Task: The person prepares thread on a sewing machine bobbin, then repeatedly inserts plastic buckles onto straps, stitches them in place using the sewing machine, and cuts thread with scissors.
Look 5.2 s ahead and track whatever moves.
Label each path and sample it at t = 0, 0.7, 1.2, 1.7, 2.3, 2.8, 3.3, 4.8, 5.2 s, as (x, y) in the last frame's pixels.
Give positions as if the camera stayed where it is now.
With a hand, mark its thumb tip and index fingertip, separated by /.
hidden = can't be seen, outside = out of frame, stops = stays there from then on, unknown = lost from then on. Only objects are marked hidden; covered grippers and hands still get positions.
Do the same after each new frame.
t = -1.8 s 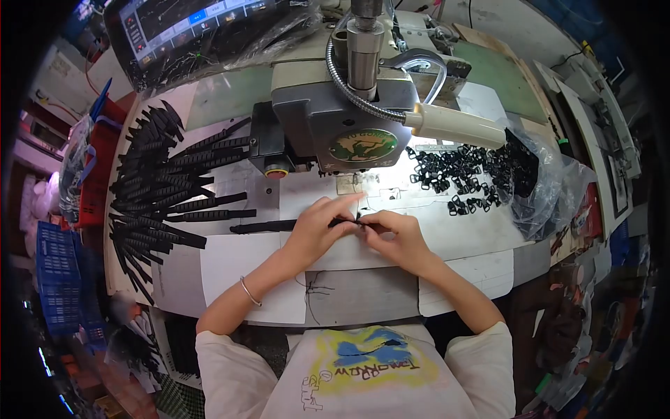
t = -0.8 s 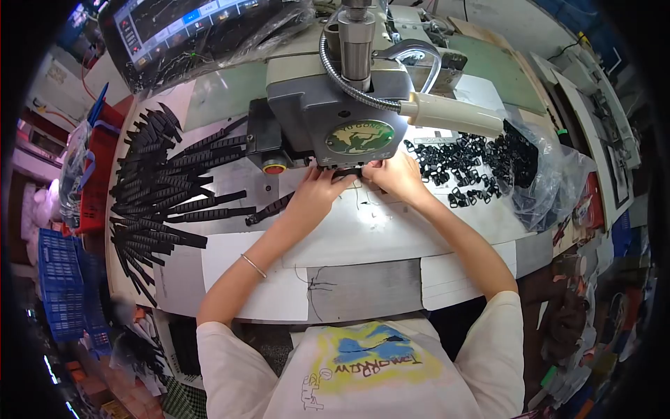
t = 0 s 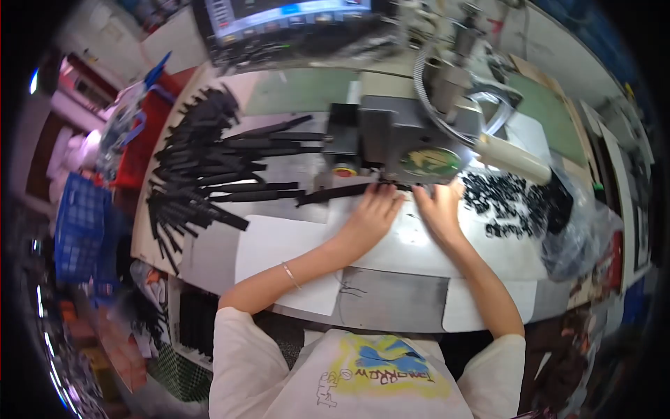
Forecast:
black webbing strap: (348, 191) (357, 186) (354, 189) (367, 237) stops
black webbing strap: (256, 196) (230, 196) (282, 178) (339, 213) (348, 202) (352, 203) (346, 201) (347, 197) (347, 186)
black plastic buckle: (410, 188) (414, 189) (411, 223) (405, 260) stops
black plastic buckle: hidden hidden hidden (468, 182) (448, 196) (410, 269) (413, 218) (409, 208) (412, 189)
left hand: (384, 218)/(401, 194) (302, 187)/(301, 181) (289, 183)/(288, 178) (386, 232)/(383, 226) (417, 225)/(413, 213) (404, 276)/(407, 265) (399, 218)/(397, 210) (394, 214)/(400, 201) (383, 200)/(397, 191)
right hand: (414, 188)/(423, 175) (415, 190)/(423, 176) (417, 197)/(421, 190) (472, 188)/(473, 182) (451, 191)/(450, 199) (417, 274)/(417, 268) (416, 225)/(422, 228) (414, 209)/(414, 213) (413, 187)/(415, 198)

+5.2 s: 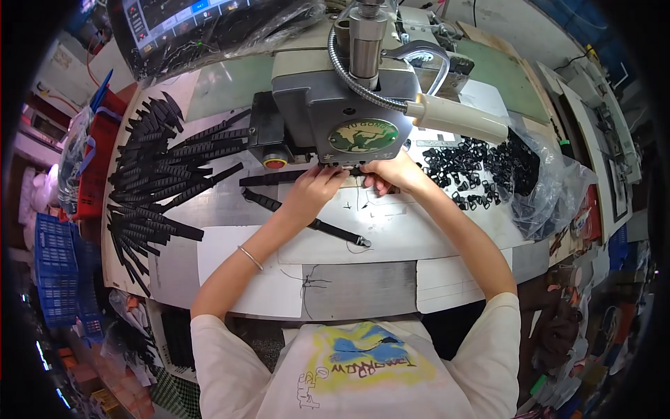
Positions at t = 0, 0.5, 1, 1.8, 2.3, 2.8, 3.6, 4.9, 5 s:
black webbing strap: (291, 177) (301, 172) (290, 171) (306, 168) (295, 188) (289, 190) (285, 215) (277, 218) (278, 208)
black plastic buckle: (361, 170) (362, 170) (360, 168) (357, 195) (354, 211) (351, 210) (238, 223) (235, 222) (243, 220)
black plastic buckle: hidden hidden hidden hidden hidden (403, 157) (373, 190) (361, 209) (363, 182)
left hand: (332, 185)/(345, 173) (334, 194)/(355, 177) (335, 200)/(355, 177) (254, 178)/(248, 169) (234, 168)/(241, 157) (225, 174)/(237, 161) (356, 197)/(354, 192) (345, 211)/(347, 198) (335, 191)/(341, 182)
right hand: (362, 167)/(366, 178) (364, 170)/(369, 168) (363, 168)/(368, 156) (363, 173)/(369, 162) (411, 172)/(413, 164) (410, 163)/(411, 159) (377, 196)/(384, 197) (363, 206)/(363, 208) (366, 177)/(365, 185)

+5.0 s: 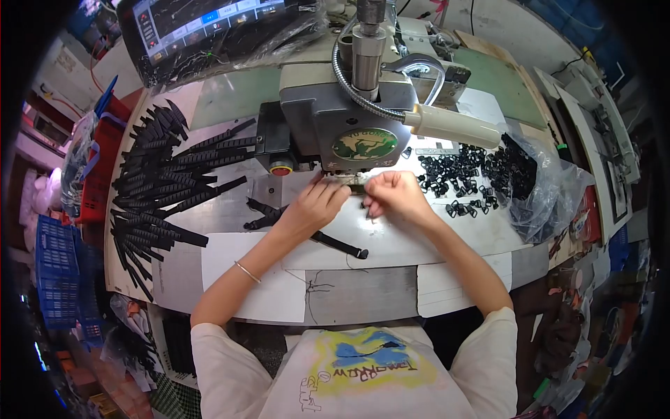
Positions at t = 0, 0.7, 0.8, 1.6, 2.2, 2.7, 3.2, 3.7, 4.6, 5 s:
black webbing strap: (283, 214) (284, 197) (283, 197) (270, 195) (298, 185) (290, 215) stops
black webbing strap: (209, 194) (209, 194) (209, 194) (209, 194) (199, 195) (296, 184) (326, 217) (321, 206) (310, 208) (319, 202)
black plastic buckle: (248, 226) (252, 211) (251, 210) (250, 208) (248, 204) hidden hidden hidden hidden hidden
black plastic buckle: (364, 190) (362, 179) (360, 179) (356, 176) (365, 176) (355, 236) stops
black plastic buckle: hidden hidden hidden hidden hidden hidden (410, 174) (379, 227) (383, 225) (373, 213)
left hand: (337, 198)/(343, 189) (325, 191)/(347, 182) (324, 192)/(347, 183) (317, 194)/(347, 182) (215, 198)/(206, 193) (295, 191)/(293, 188) (337, 227)/(335, 220) (364, 237)/(366, 230) (364, 227)/(363, 216) (364, 218)/(360, 215)
right hand: (367, 185)/(366, 192) (372, 177)/(374, 180) (371, 177)/(372, 177) (365, 181)/(367, 173) (366, 184)/(368, 170) (397, 205)/(392, 197) (413, 172)/(419, 170) (380, 223)/(382, 228) (386, 228)/(394, 229) (376, 222)/(384, 227)

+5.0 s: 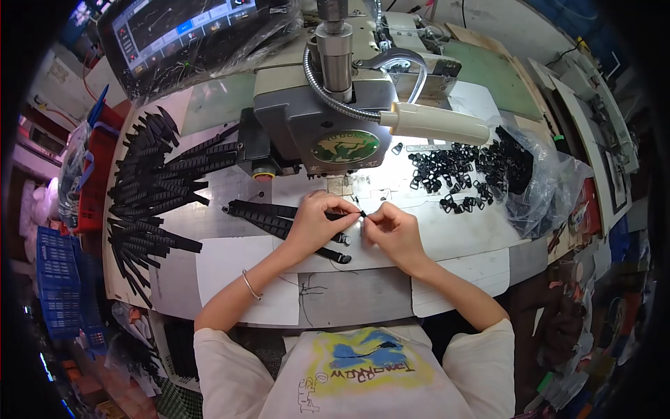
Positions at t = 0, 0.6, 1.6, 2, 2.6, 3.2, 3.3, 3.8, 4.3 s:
black webbing strap: (290, 213) (289, 212) (282, 198) (284, 196) (290, 182) (282, 184) (282, 181) (296, 180) (262, 184)
black plastic buckle: (363, 214) (359, 216) (353, 178) (352, 178) (351, 178) (353, 176) (353, 175) (358, 176) (322, 195)
left hand: (354, 219)/(350, 216) (350, 221)/(346, 218) (325, 195)/(337, 184) (328, 194)/(344, 185) (324, 199)/(340, 185) (320, 214)/(349, 196) (317, 212)/(350, 195) (248, 193)/(240, 187) (191, 169)/(202, 162)
right hand: (366, 223)/(375, 228) (362, 228)/(367, 224) (355, 176)/(356, 185) (359, 176)/(362, 180) (354, 178)/(360, 176) (353, 174)/(358, 163) (355, 174)/(359, 163) (357, 183)/(359, 172) (413, 185)/(419, 183)

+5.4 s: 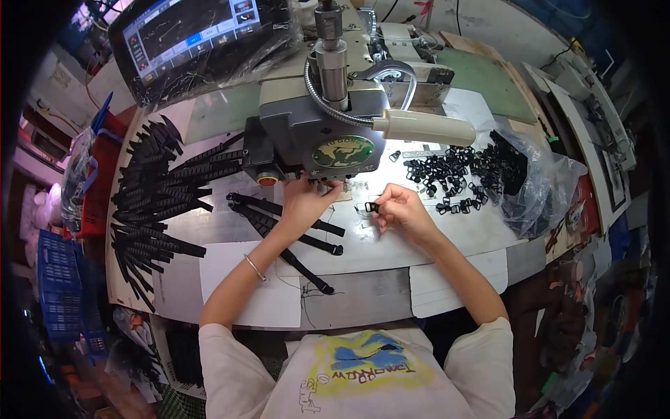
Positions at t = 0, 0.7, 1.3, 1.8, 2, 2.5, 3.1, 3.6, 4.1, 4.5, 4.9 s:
black webbing strap: (278, 209) (280, 210) (287, 206) (289, 207) (288, 208) (283, 195) (292, 191) (287, 189) (290, 186) (283, 197) (279, 216)
black plastic buckle: (231, 196) (230, 196) (238, 195) (242, 195) (245, 195) (238, 202) (241, 195) (237, 195) (241, 186) (241, 188) (252, 189)
black plastic buckle: (371, 207) (359, 238) (355, 212) (349, 225) (347, 227) (348, 185) (350, 184) (349, 183) (350, 183) (347, 197) (339, 223)
left hand: (340, 189)/(327, 181) (337, 240)/(334, 229) (345, 218)/(343, 211) (342, 226)/(341, 215) (339, 230)/(335, 220) (321, 199)/(336, 191) (325, 208)/(341, 192) (324, 217)/(338, 191) (315, 214)/(337, 195) (330, 205)/(328, 195) (324, 234)/(322, 226)
right hand: (379, 206)/(379, 207) (361, 245)/(370, 247) (357, 221)/(363, 223) (356, 231)/(353, 223) (352, 231)/(352, 230) (352, 182)/(353, 190) (354, 185)/(358, 183) (354, 183)/(354, 165) (352, 184)/(354, 174) (352, 194)/(355, 194) (342, 222)/(343, 219)

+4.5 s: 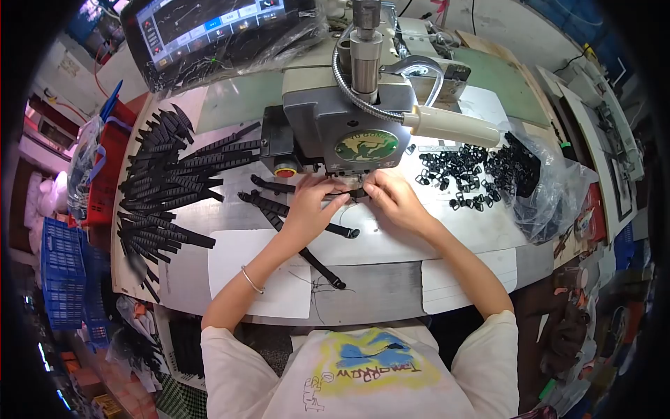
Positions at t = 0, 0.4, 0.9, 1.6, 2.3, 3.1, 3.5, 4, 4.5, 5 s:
black webbing strap: (297, 190) (293, 208) (309, 198) (335, 199) (334, 207) (338, 206) (343, 204) (345, 201) (340, 201) (335, 207)
black plastic buckle: (254, 179) (266, 180) (268, 182) (290, 185) (292, 187) (305, 188) (317, 187) hidden hidden (296, 189)
black plastic buckle: (363, 192) (355, 218) (375, 191) (396, 201) (396, 218) (398, 220) (391, 226) hidden hidden (397, 226)
left hand: (346, 199)/(344, 189) (340, 228)/(338, 220) (360, 202)/(363, 198) (389, 205)/(389, 202) (387, 228)/(385, 223) stops
right hand: (369, 188)/(371, 189) (358, 217)/(359, 214) (380, 204)/(382, 200) (401, 198)/(393, 202) (399, 198)/(398, 190) (384, 178)/(382, 180) (374, 191)/(380, 189) (374, 197)/(383, 186) (378, 191)/(381, 187) (377, 189)/(378, 189)

